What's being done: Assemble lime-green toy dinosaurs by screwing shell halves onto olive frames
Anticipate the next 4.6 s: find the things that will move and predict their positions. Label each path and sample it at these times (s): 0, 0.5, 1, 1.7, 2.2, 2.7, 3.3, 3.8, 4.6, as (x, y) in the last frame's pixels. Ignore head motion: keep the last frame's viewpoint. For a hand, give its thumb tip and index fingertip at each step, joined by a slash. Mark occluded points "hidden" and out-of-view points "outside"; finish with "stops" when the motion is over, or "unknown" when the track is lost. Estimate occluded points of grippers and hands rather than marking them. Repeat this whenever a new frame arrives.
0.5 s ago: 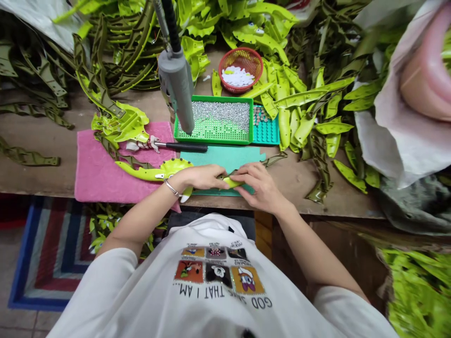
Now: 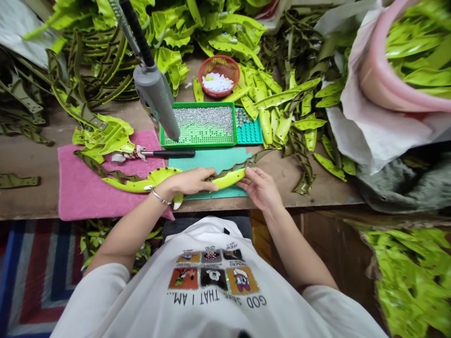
lime-green toy dinosaur on olive frame: (169, 178) (169, 182) (165, 166) (167, 163) (173, 185) (199, 184) (202, 180) stops
small curved lime-green shell half: (230, 178) (227, 181) (232, 166) (234, 164) (227, 183) (253, 173) (263, 168) stops
left hand: (219, 189)/(215, 185) (201, 189)/(206, 180) (206, 172)/(214, 154) (228, 171)/(223, 165) (158, 202)/(167, 174) (175, 187)/(186, 176) (198, 165)/(199, 153) (200, 143)/(204, 141) (189, 188)/(193, 182)
right hand: (247, 170)/(248, 174) (245, 174)/(250, 170) (216, 177)/(207, 170) (240, 168)/(233, 161) (239, 181)/(227, 173) (260, 161)/(246, 155) (209, 122)/(203, 126) (207, 147)/(202, 149) (215, 173)/(211, 171)

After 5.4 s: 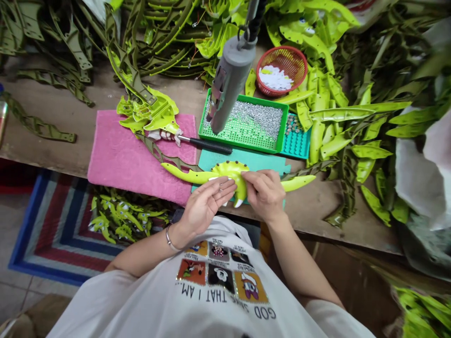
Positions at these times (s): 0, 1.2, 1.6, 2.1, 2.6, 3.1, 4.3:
lime-green toy dinosaur on olive frame: (234, 178) (222, 173) (228, 181) (228, 181) (228, 181) (228, 181) (224, 184)
left hand: (221, 184)/(228, 180) (198, 191)/(203, 183) (195, 189)/(210, 186) (212, 200)/(213, 190) (209, 197)/(209, 192) (206, 196)/(206, 188) (188, 178)/(177, 170)
right hand: (247, 179)/(239, 177) (217, 185)/(215, 184) (210, 198)/(208, 198) (218, 202)/(217, 202) (227, 203)/(223, 205) (211, 201)/(212, 200) (219, 143)/(237, 124)

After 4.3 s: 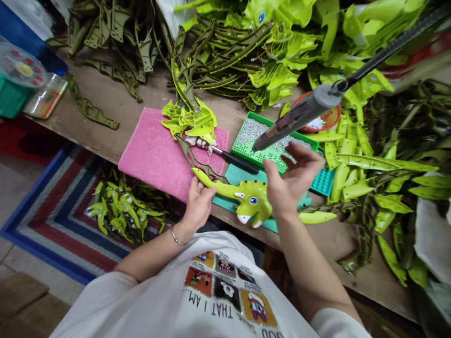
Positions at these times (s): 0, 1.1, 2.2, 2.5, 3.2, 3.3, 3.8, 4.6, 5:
lime-green toy dinosaur on olive frame: (255, 201) (254, 199) (238, 201) (236, 201) (237, 205) (238, 205) (242, 207) (247, 204) (246, 202)
grey electric screwdriver: (300, 115) (290, 119) (229, 147) (228, 146) (186, 151) (201, 151) (233, 168) (307, 207) (285, 201)
right hand: (259, 161)/(284, 148) (260, 122)/(264, 120) (200, 159)/(202, 167) (197, 161)/(200, 163) (170, 169)/(185, 167) (181, 166)/(190, 159) unknown

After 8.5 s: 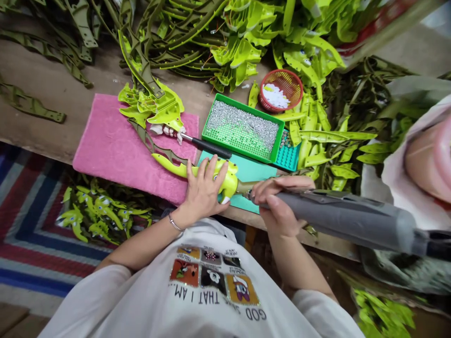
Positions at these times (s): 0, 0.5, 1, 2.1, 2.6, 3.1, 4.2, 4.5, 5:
lime-green toy dinosaur on olive frame: (225, 180) (226, 179) (217, 176) (205, 174) (199, 171) (199, 170) (200, 173) (200, 171) (193, 172)
grey electric screwdriver: (338, 216) (309, 209) (353, 170) hidden (355, 134) (343, 181) (315, 181) (295, 175) (323, 131)
left hand: (228, 198)/(227, 164) (229, 195)/(223, 161) (217, 194)/(214, 157) (239, 188)/(245, 178) (230, 186)/(235, 177) (240, 176)/(235, 179) (231, 181)/(233, 173) (230, 181)/(233, 173) (223, 182)/(228, 171)
right hand: (270, 197)/(274, 192) (250, 196)/(253, 194) (277, 168)/(280, 160) unknown

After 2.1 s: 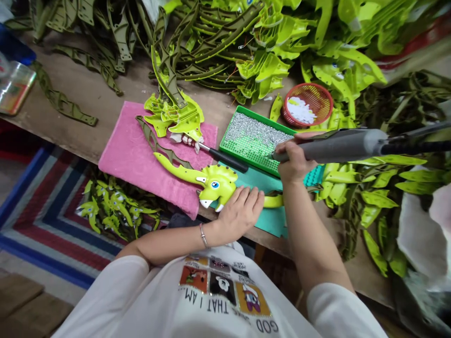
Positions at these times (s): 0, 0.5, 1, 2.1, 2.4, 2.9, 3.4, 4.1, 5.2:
lime-green toy dinosaur on olive frame: (219, 185) (214, 182) (214, 181) (214, 183) (214, 181) (208, 181) stops
grey electric screwdriver: hidden (410, 170) (394, 228) (351, 214) (325, 203) (362, 157) (336, 147) (355, 231) (350, 156)
left hand: (254, 204)/(261, 193) (245, 200)/(251, 192) (257, 192)/(251, 194) (246, 195)/(249, 187) (245, 195)/(249, 187) (238, 195)/(244, 184) (246, 201)/(245, 185) stops

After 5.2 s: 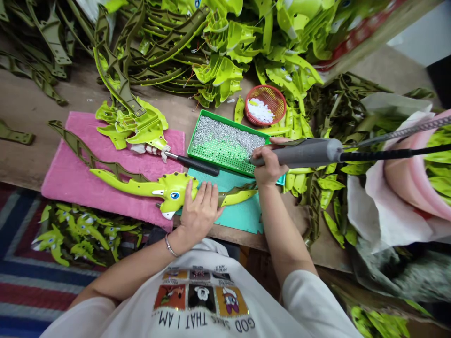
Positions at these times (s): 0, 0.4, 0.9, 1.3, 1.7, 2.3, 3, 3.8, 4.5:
lime-green toy dinosaur on olive frame: (179, 192) (178, 192) (179, 192) (179, 192) (179, 192) (178, 194) (106, 243) (104, 238) (122, 236)
small curved lime-green shell half: (239, 197) (239, 197) (239, 197) (239, 197) (239, 197) (241, 197) (185, 210) (124, 169) (157, 172)
grey electric screwdriver: (299, 154) (312, 157) (350, 225) (341, 224) (317, 209) (280, 147) (193, 116) stops
left hand: (222, 204)/(217, 187) (221, 204)/(218, 185) (216, 205)/(236, 193) (217, 205)/(235, 193) (218, 205)/(236, 193) (161, 202)/(171, 172) (81, 252)/(72, 230) (97, 258)/(85, 235) (109, 255)/(103, 228)
right hand: (265, 148)/(270, 145) (271, 151)/(268, 156) (289, 200)/(296, 194) (281, 203)/(274, 208) (264, 198)/(273, 195) (241, 157)/(248, 155) (252, 174)/(283, 165) (186, 172)/(183, 160) unknown

